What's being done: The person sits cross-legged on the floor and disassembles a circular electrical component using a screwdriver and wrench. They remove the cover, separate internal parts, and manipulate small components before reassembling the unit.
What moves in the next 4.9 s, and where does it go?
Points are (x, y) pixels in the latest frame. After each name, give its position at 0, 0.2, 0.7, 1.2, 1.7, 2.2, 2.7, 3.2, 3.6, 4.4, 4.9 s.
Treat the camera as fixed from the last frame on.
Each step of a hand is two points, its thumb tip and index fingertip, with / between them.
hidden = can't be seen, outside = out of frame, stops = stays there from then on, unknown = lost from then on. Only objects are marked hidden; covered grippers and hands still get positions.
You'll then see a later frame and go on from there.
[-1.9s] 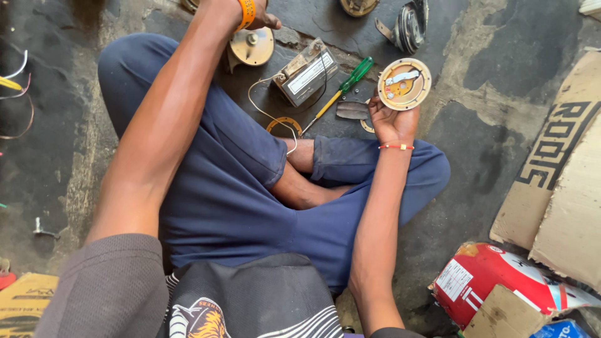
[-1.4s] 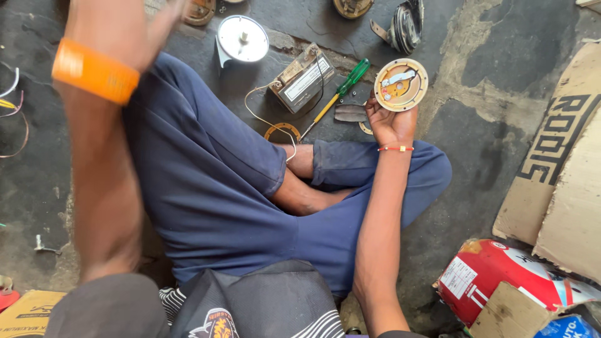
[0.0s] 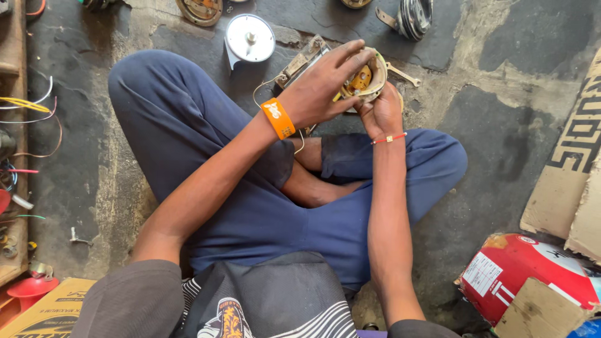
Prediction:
brass horn coil housing: (364, 76) (363, 70) (385, 66) (421, 87) (426, 80) (403, 92) (413, 104) (419, 104) (408, 103) stops
tan paper gasket ring: (366, 73) (365, 69) (332, 31) (298, 20) (264, 8) (261, 5) (293, 26) (382, 88) (363, 110) stops
black plastic horn body: (241, 49) (241, 49) (241, 49) (241, 49) (241, 49) (241, 49) (241, 49) (241, 49) (241, 49) (248, 43) (261, 51)
silver diaphragm disc: (250, 38) (250, 38) (250, 38) (250, 38) (250, 38) (250, 38) (250, 38) (250, 38) (250, 38) (273, 36) (249, 44)
grey piece of sandpaper: (356, 106) (356, 106) (356, 106) (356, 106) (356, 106) (356, 106) (356, 106) (356, 106) (356, 106) (377, 111) (369, 105)
left hand: (357, 101)/(370, 47) (349, 90)/(351, 61) (315, 38)/(320, 43) outside outside/(253, 2) outside (282, 11)/(279, 17) (368, 84)/(366, 82) (252, 9)/(230, 6) (248, 27)/(236, 22) (262, 22)/(260, 26)
right hand: (375, 75)/(363, 64) (379, 70)/(363, 66) (398, 71)/(386, 68) (423, 90)/(415, 94) (439, 93)/(423, 90) (423, 81)/(433, 92) (421, 99)/(431, 105) (427, 89)/(434, 95) (391, 107)/(386, 96) (382, 102)/(383, 102) (365, 94)/(370, 91)

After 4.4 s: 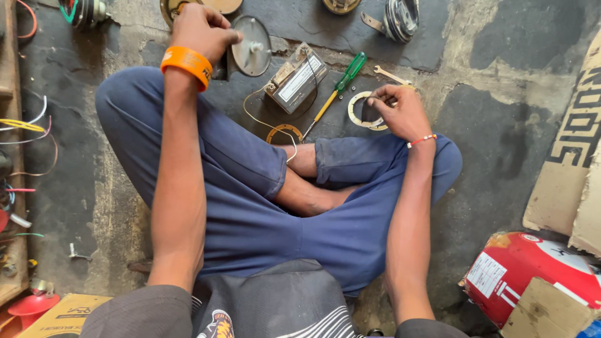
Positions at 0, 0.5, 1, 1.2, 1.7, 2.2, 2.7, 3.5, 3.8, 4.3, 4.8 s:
black plastic horn body: (237, 53) (246, 61) (273, 68) (273, 65) (261, 56) (262, 57) (287, 72) (315, 77) (319, 69) (328, 77) (332, 86)
silver diaphragm disc: (252, 46) (236, 55) (259, 59) (261, 56) (243, 42) (238, 45) (275, 69) (308, 71) (313, 67) (327, 83) (332, 97)
left hand: (236, 38)/(224, 33) (247, 32)/(246, 36) (266, 32)/(269, 45) (265, 34)/(269, 46) (248, 19)/(254, 35) (254, 18)/(261, 30) (291, 29)/(286, 55) (324, 39)/(310, 55) (330, 35)/(309, 43) (343, 59)/(325, 39) (345, 65)/(328, 45)
right hand: (372, 104)/(374, 104) (355, 97)/(359, 93) (367, 88)/(357, 84) (377, 95)/(367, 88) (404, 82)/(405, 79) (387, 80)/(386, 76) (345, 90)/(346, 85) (347, 77)/(342, 72) (353, 72)/(348, 69) (357, 73)/(357, 72) (359, 78)/(359, 72)

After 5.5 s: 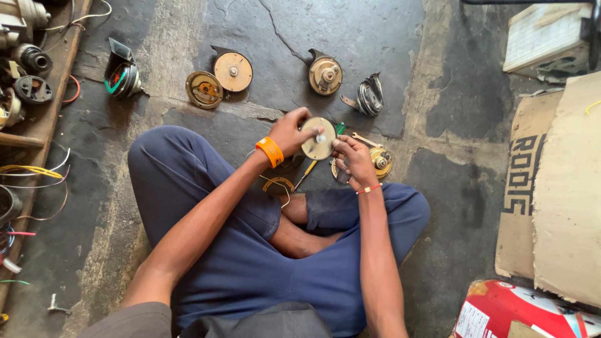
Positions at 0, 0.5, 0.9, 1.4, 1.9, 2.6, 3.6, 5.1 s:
black plastic horn body: (314, 144) (307, 144) (308, 146) (309, 143) (310, 142) (310, 142) (310, 139) (297, 117)
silver diaphragm disc: (318, 138) (313, 134) (313, 136) (315, 135) (315, 132) (315, 132) (316, 134) (301, 111)
green-handled screwdriver: (314, 163) (314, 163) (314, 163) (314, 163) (314, 163) (314, 163) (314, 163) (363, 142)
left hand: (321, 130)/(309, 123) (309, 122)/(311, 130) (311, 120)/(316, 133) (309, 116)/(318, 125) (309, 117)/(317, 131) (308, 117)/(317, 124) (311, 117)/(315, 114) (293, 96)/(300, 94)
right hand: (338, 141)/(332, 139) (332, 144)/(330, 142) (335, 142)/(333, 141) (337, 140)/(334, 137) (340, 138)/(334, 137) (337, 140)/(335, 136) (335, 145)/(333, 143) (354, 158)/(343, 154)

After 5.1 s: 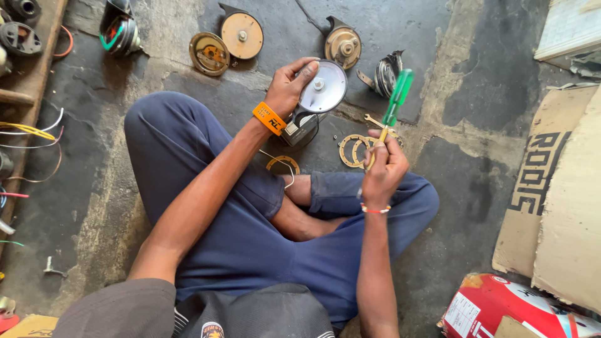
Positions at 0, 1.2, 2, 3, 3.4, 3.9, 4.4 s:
black plastic horn body: (316, 92) (316, 100) (329, 125) (330, 116) stops
silver diaphragm disc: (322, 86) (321, 94) (333, 121) (377, 128) (364, 122) (366, 118) (333, 148)
green-handled screwdriver: (387, 127) (339, 126) (309, 142) stops
left hand: (315, 69)/(323, 66) (315, 74)/(321, 78) (328, 85)/(328, 102) (319, 76)/(309, 106) (320, 79)/(311, 103) (322, 84)/(310, 108) (322, 82)/(312, 110)
right hand: (375, 144)/(363, 138) (332, 134)/(328, 143) (336, 127)/(340, 117) (387, 127)/(382, 125) (370, 127)/(372, 124) (375, 120)/(376, 118) (347, 132)/(343, 135)

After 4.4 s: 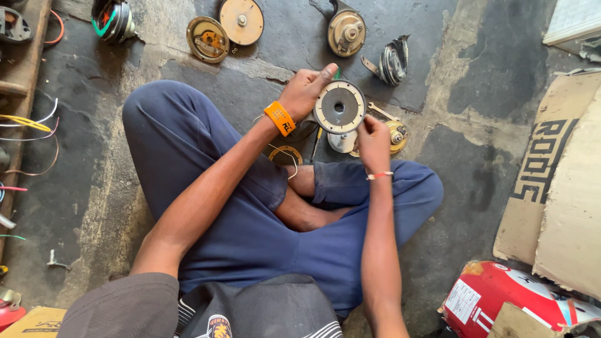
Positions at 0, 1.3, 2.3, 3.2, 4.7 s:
black plastic horn body: (339, 107) (334, 96) (333, 101) (339, 115) (332, 100)
left hand: (333, 68)/(321, 97) (336, 78)/(336, 79) (337, 87)/(335, 88) (334, 110)/(342, 93) (330, 91)/(332, 74)
right hand: (356, 120)/(352, 123) (358, 97)/(361, 93) (357, 112)/(362, 109) (340, 109)/(344, 104) (366, 91)/(362, 90)

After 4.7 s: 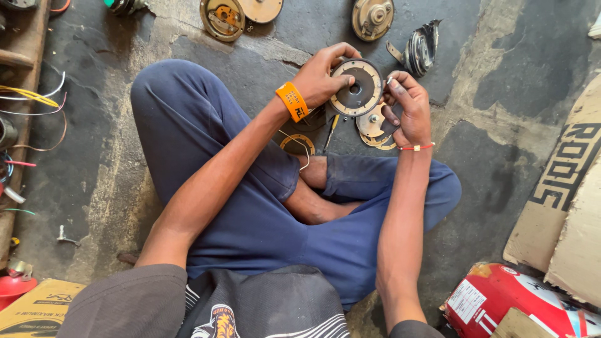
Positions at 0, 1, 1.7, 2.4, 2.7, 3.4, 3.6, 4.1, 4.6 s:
black plastic horn body: (355, 88) (344, 56) (348, 47) (352, 53) (354, 55) (351, 57) (351, 60) (349, 64) (346, 64)
grey piece of sandpaper: (391, 122) (367, 134) (347, 129) (339, 131) (343, 129) stops
left hand: (354, 79)/(358, 61) (339, 56)/(337, 40) (343, 49)/(334, 30) (354, 62)/(338, 22) (357, 66)/(343, 29) (356, 66)/(333, 36) (356, 66)/(330, 40) (357, 66)/(327, 45) (363, 63)/(325, 44)
right hand: (394, 81)/(389, 79) (351, 97)/(349, 93) (354, 89)/(350, 87) (363, 90)/(359, 84) (365, 89)/(362, 82) (370, 84)/(364, 84) (373, 83)/(368, 83) (373, 80)/(371, 79) (364, 85)/(368, 75)

